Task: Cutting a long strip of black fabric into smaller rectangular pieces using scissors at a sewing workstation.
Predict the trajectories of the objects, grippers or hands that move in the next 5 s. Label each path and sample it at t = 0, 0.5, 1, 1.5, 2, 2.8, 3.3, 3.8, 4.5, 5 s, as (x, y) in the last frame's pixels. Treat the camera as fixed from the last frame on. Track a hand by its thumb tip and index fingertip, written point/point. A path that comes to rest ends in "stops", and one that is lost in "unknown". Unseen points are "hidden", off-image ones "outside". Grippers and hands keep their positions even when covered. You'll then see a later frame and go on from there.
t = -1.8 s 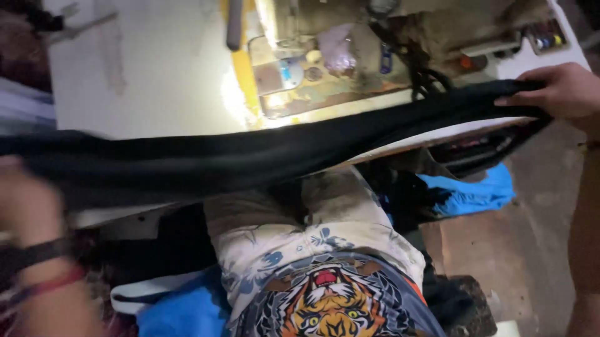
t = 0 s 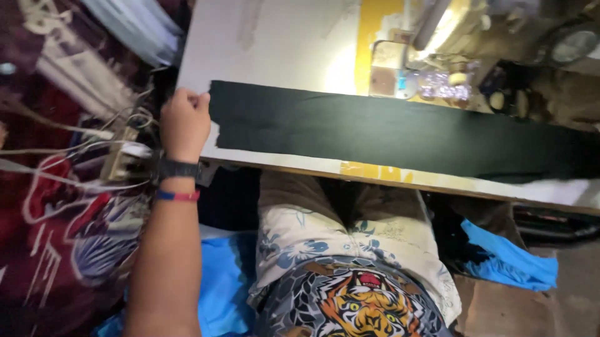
long black fabric strip: hidden (394, 136) (393, 137) (403, 133) (424, 134) (433, 131) (433, 131) (433, 131) (422, 125) (420, 125)
black-handled scissors: (506, 86) (506, 86) (506, 86) (506, 86) (506, 86) (506, 86) (490, 76) (492, 74) (280, 238) (257, 211)
left hand: (203, 91)/(197, 98) (229, 96)/(224, 94) (223, 102)/(219, 93) (254, 110)/(244, 101) (289, 112)/(262, 95) (276, 120)/(278, 107) (276, 122)/(277, 110) (259, 112)/(269, 102) (276, 135)/(281, 138) (272, 144)/(275, 136)

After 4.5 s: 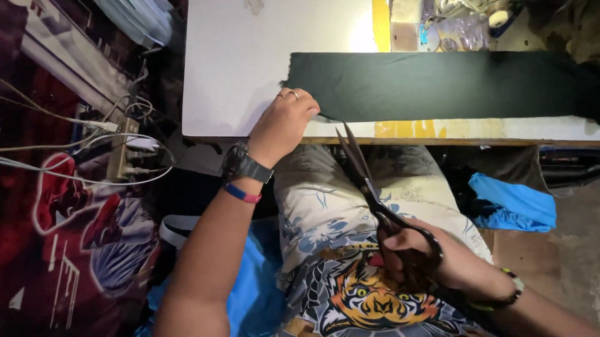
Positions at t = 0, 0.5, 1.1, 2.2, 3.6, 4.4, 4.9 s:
long black fabric strip: (445, 86) (446, 85) (446, 86) (449, 84) (450, 83) (467, 81) (467, 81)
black-handled scissors: (377, 206) (326, 186) (324, 183) (321, 159) (323, 128) (330, 121) (520, 112)
small black fabric scrap: hidden hidden hidden hidden (300, 68) (288, 73) hidden
left hand: (312, 109)/(315, 112) (307, 119)/(311, 110) (311, 118)/(315, 117) (311, 118)/(314, 119) (300, 106)/(306, 98) (299, 91)/(288, 73) (365, 173)/(363, 173)
right hand: (385, 242)/(394, 257) (320, 221)/(320, 227) (316, 216)/(316, 222) (314, 187)/(320, 197) (314, 152)/(316, 160) (316, 146)/(324, 156) (492, 141)/(501, 162)

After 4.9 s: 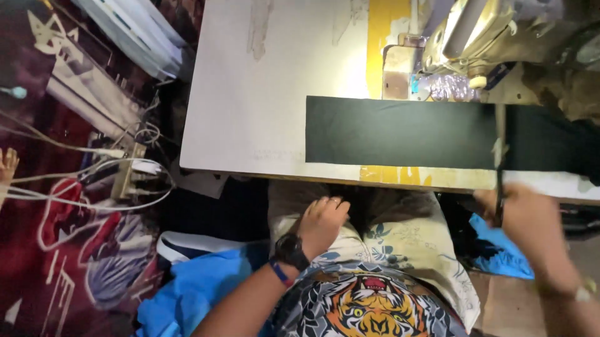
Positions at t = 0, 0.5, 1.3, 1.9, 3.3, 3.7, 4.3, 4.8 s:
long black fabric strip: (450, 135) (449, 132) (422, 136) (438, 136) (421, 133) (421, 133) (421, 133) (434, 135)
black-handled scissors: (500, 168) (449, 88) (464, 78) stops
left hand: (348, 211)/(346, 211) (310, 109)/(303, 107) (249, 110)/(248, 111) (246, 106)/(243, 101) unknown
right hand: (476, 191)/(485, 212) (466, 93)/(475, 89) (596, 145)/outside (580, 139)/(585, 139) outside outside outside (551, 150)/(560, 138)

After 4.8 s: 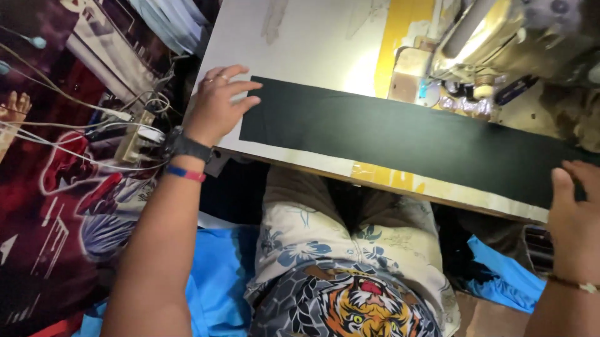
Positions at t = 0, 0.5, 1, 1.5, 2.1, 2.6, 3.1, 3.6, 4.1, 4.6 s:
long black fabric strip: (427, 140) (415, 136) (432, 140) (438, 140) (433, 136) (430, 134) (434, 136) stops
left hand: (255, 98)/(257, 87) (272, 96)/(276, 84) (273, 98)/(277, 83) (268, 97)/(272, 79) (271, 94)/(275, 79) (271, 93)/(275, 79) (269, 95)/(274, 77) (264, 90)/(267, 73) (223, 54)/(224, 49) (197, 128)/(200, 121)
right hand: (553, 176)/(565, 164) (529, 164)/(540, 152) (568, 179)/(578, 169) outside (593, 161)/(591, 156) (583, 160)/(589, 154) (597, 161)/(599, 167) (594, 159)/(594, 162) (514, 93)/(512, 107) (491, 95)/(492, 91)

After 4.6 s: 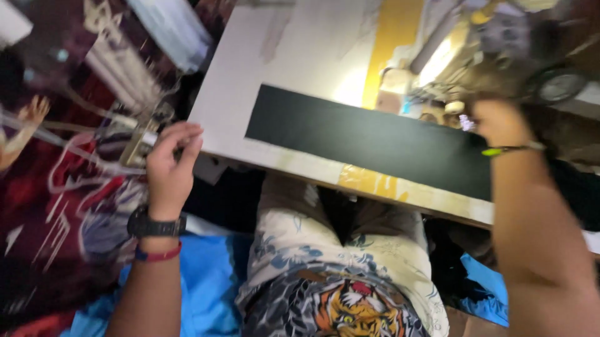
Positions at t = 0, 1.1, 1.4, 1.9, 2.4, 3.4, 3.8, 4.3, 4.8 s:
long black fabric strip: (403, 150) (403, 150) (403, 150) (411, 146) (420, 147) (423, 146) (420, 144) stops
black-handled scissors: (445, 106) (538, 303) (529, 310) (529, 293) (505, 282) (498, 266) (504, 255) (508, 246) (513, 233)
left hand: (197, 137)/(200, 132) (388, 158)/(392, 157) (455, 166)/(463, 159) (487, 178)/(486, 145) stops
right hand: (475, 117)/(477, 114) outside outside (536, 324)/outside (527, 311)/(500, 317) (496, 291)/(500, 301) (502, 276)/(505, 285) (506, 267)/(512, 273) (511, 250)/(520, 258)

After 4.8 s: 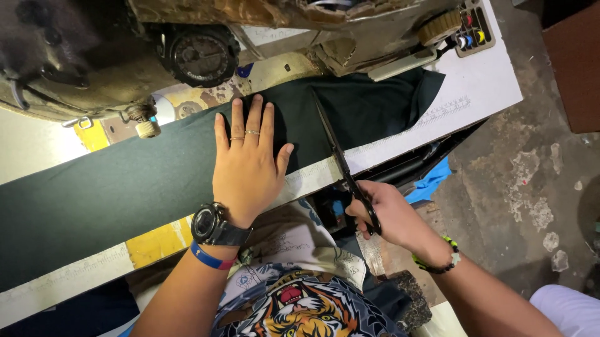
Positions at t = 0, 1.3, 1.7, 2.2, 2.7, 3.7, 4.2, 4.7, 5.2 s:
long black fabric strip: (183, 168) (176, 175) (166, 180) (106, 215) (52, 243) (111, 207) (108, 213) outside (136, 326)
black-handled scissors: (349, 180) (340, 165) (349, 157) (391, 196) (288, 137) (252, 52) (261, 66) stops
left hand: (291, 144)/(270, 105) (291, 145)/(269, 106) (290, 145)/(267, 107) (228, 205)/(184, 162) (111, 228)/(54, 193) outside outside outside outside
right hand: (349, 209)/(358, 214) (337, 194)/(350, 202) (351, 202)/(361, 212) (387, 229)/(395, 237) (283, 155)/(302, 166) (260, 59)/(267, 45) (254, 141)/(271, 144) (267, 235)/(274, 232) (345, 172)/(354, 166)

